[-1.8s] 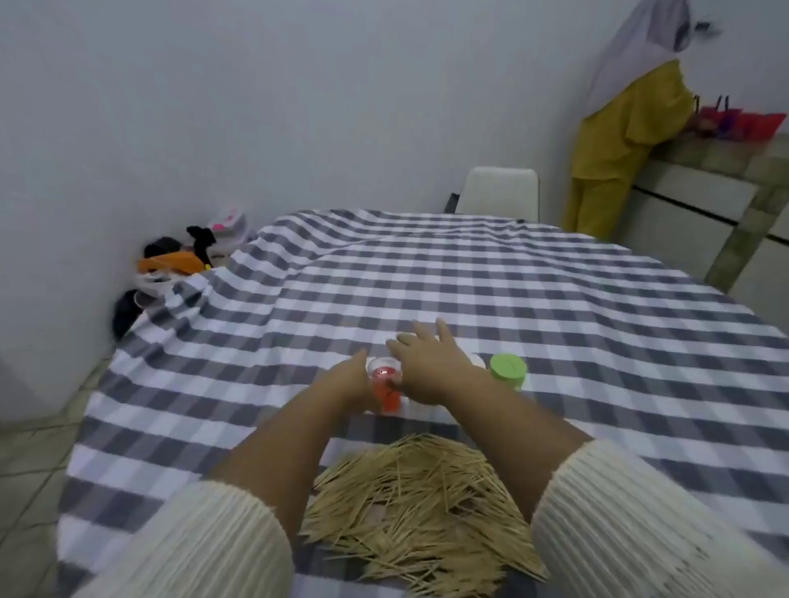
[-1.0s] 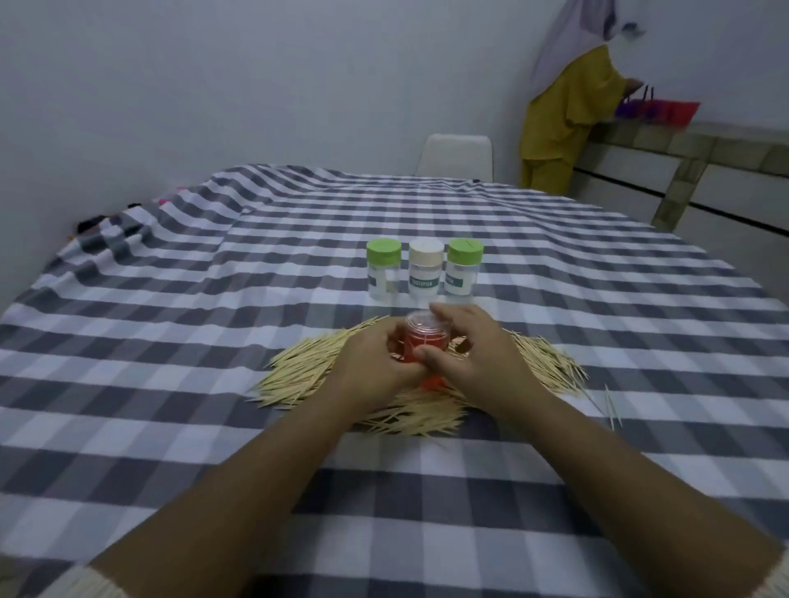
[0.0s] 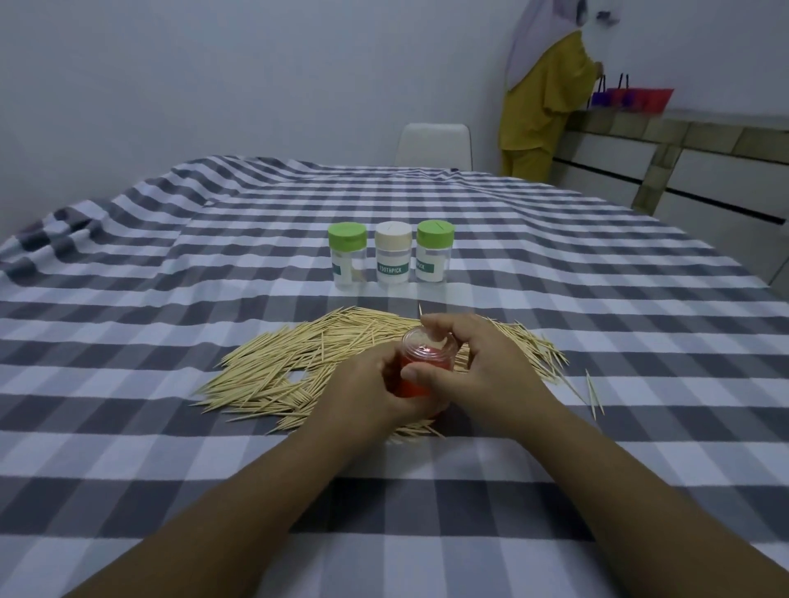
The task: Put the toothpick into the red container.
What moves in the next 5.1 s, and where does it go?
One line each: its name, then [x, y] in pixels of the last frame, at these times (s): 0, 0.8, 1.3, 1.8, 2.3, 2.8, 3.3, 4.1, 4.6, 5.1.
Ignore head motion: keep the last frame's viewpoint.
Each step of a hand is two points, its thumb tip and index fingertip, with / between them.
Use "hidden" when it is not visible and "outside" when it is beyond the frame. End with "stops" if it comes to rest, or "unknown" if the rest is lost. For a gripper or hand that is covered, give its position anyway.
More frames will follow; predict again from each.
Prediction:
red toothpick container: [422, 376] [440, 377] [431, 369] [407, 360] stops
clear plastic lid: [427, 346] [559, 320] [573, 326] [576, 332] stops
bunch of toothpicks: hidden hidden hidden hidden hidden [461, 317] [460, 281] [406, 351] hidden hidden
bunch of toothpicks: hidden hidden hidden hidden hidden hidden hidden hidden [457, 355] [465, 313]
left hand: [446, 401]/[433, 354] [462, 407]/[443, 332] [452, 396]/[433, 328] [429, 382]/[405, 316] [428, 382]/[404, 315] [426, 383]/[403, 314] [426, 388]/[402, 315] [422, 386]/[400, 315] stops
right hand: [403, 366]/[416, 310] [539, 317]/[558, 298] [559, 325]/[575, 303] [450, 360]/[456, 339] [469, 331]/[470, 343] [462, 322]/[457, 338] [454, 269]/[437, 280] [449, 310]/[439, 304] [468, 347]/[463, 351] [457, 314]/[448, 326]

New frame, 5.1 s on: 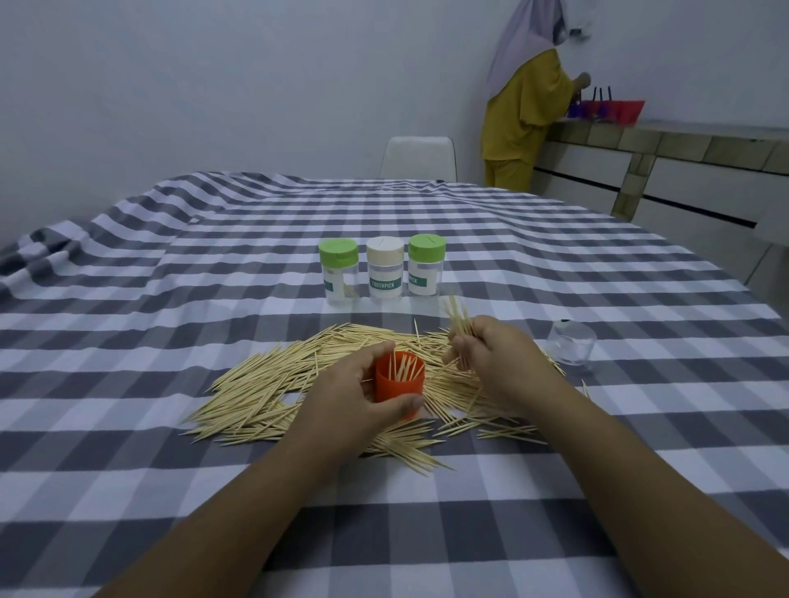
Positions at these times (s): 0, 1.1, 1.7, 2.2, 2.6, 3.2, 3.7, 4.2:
bunch of toothpicks: [461, 328] [406, 367] hidden hidden hidden hidden hidden hidden
bunch of toothpicks: hidden hidden hidden [458, 329] [443, 324] [401, 363] hidden hidden
right hand: [453, 329]/[444, 341] [409, 318]/[401, 336] [451, 371]/[445, 364] [444, 324]/[435, 333] [434, 315]/[423, 319] [404, 337]/[396, 335] [442, 371]/[442, 353] [462, 335]/[457, 347]

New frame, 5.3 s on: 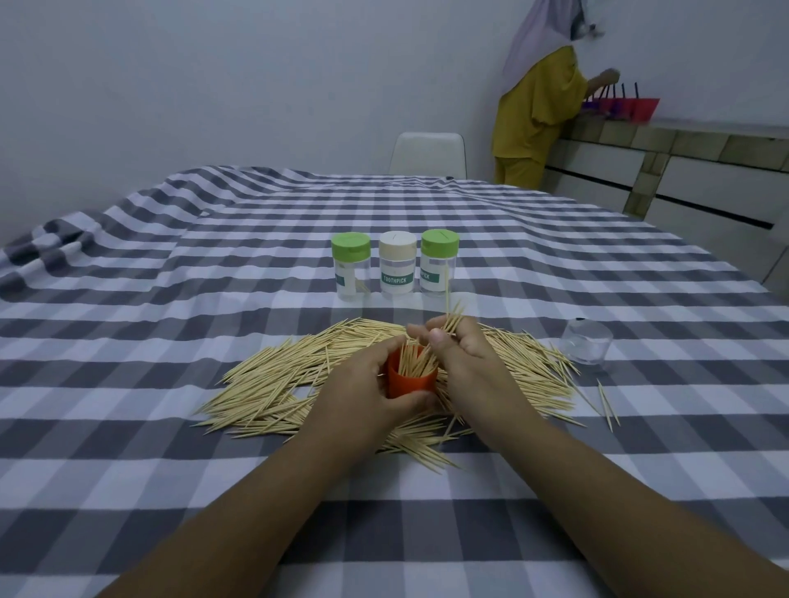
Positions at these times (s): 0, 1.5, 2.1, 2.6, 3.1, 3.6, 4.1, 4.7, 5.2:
bunch of toothpicks: hidden hidden [479, 300] [450, 315] [415, 358] hidden hidden hidden hidden
right hand: [433, 321]/[423, 322] [475, 339]/[468, 348] [474, 298]/[461, 298] [438, 315]/[426, 316] [421, 340]/[402, 326] [439, 379]/[446, 349] [448, 362]/[455, 358] [464, 318]/[450, 327] [464, 303]/[443, 307]

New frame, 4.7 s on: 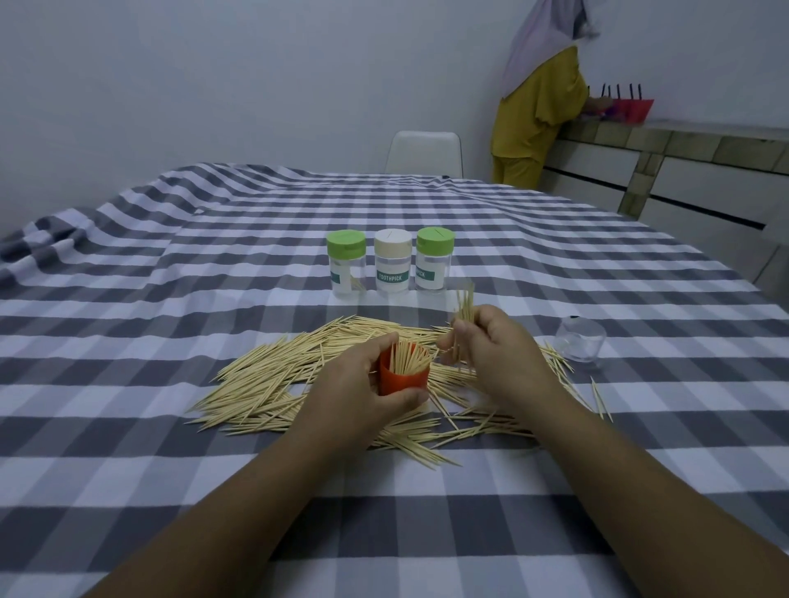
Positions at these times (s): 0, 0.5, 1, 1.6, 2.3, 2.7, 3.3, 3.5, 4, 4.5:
bunch of toothpicks: [465, 321] [463, 308] [418, 350] hidden hidden hidden hidden hidden hidden hidden
bunch of toothpicks: hidden hidden hidden hidden hidden [453, 318] [465, 310] [431, 334] [407, 357] hidden
left hand: [428, 395]/[396, 322] [430, 393]/[398, 321] [431, 395]/[407, 326] [429, 394]/[398, 324] [424, 390]/[394, 321] [426, 393]/[395, 324] [429, 395]/[400, 323] [432, 396]/[410, 323] [429, 391]/[412, 328] [428, 396]/[398, 325]
right hand: [458, 315]/[445, 324] [458, 300]/[437, 304] [433, 314]/[413, 309] [445, 332]/[438, 318] [454, 352]/[450, 355] [451, 325]/[442, 336] [455, 302]/[443, 305] [425, 321]/[414, 325] [409, 335]/[394, 317] [465, 381]/[471, 342]

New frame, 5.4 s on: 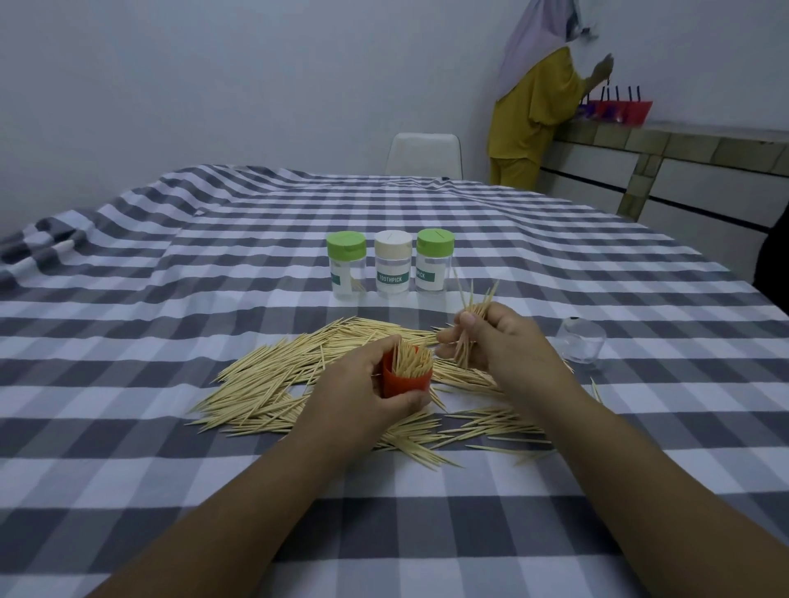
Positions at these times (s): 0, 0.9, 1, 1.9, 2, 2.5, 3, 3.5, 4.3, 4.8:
bunch of toothpicks: [470, 323] [435, 342] [429, 346] [423, 354] hidden hidden hidden hidden hidden hidden
left hand: [431, 397]/[400, 325] [431, 397]/[403, 325] [431, 397]/[403, 325] [438, 401]/[416, 327] [436, 401]/[411, 327] [437, 399]/[418, 334] [432, 399]/[402, 327] stops
right hand: [461, 312]/[450, 321] [430, 318]/[417, 312] [426, 320]/[412, 306] [418, 337]/[400, 312] [421, 317]/[396, 316] [419, 323]/[406, 299] [501, 394]/[503, 388] [497, 369]/[495, 381] [457, 308]/[445, 320] [454, 301]/[442, 306]

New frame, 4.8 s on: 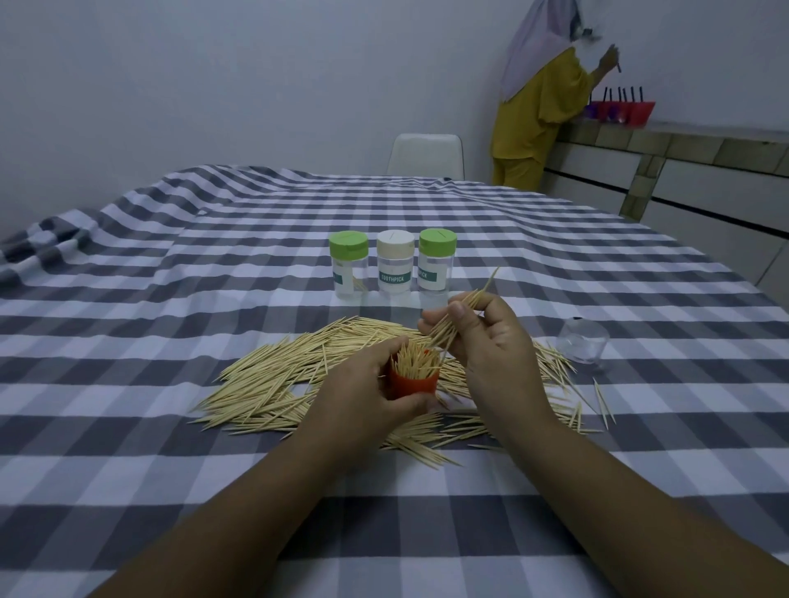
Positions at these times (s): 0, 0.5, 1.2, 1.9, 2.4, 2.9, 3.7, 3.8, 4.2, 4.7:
bunch of toothpicks: [457, 316] [461, 312] [418, 357] hidden hidden hidden hidden hidden hidden hidden
bunch of toothpicks: hidden hidden hidden hidden hidden hidden [466, 329] [474, 323] [482, 303] [447, 319]
left hand: [437, 400]/[409, 326] [437, 402]/[409, 324] [433, 398]/[409, 326] [423, 391]/[398, 311] [438, 403]/[421, 335] [437, 402]/[402, 327] [435, 401]/[403, 325] [436, 402]/[403, 326] [438, 404]/[406, 328] [442, 406]/[429, 336]
right hand: [456, 300]/[444, 305] [456, 297]/[443, 304] [424, 329]/[404, 304] [396, 351]/[392, 311] [419, 343]/[405, 325] [439, 385]/[444, 339] [458, 324]/[447, 335] [466, 316]/[450, 325] [480, 291]/[460, 293] [438, 315]/[423, 316]

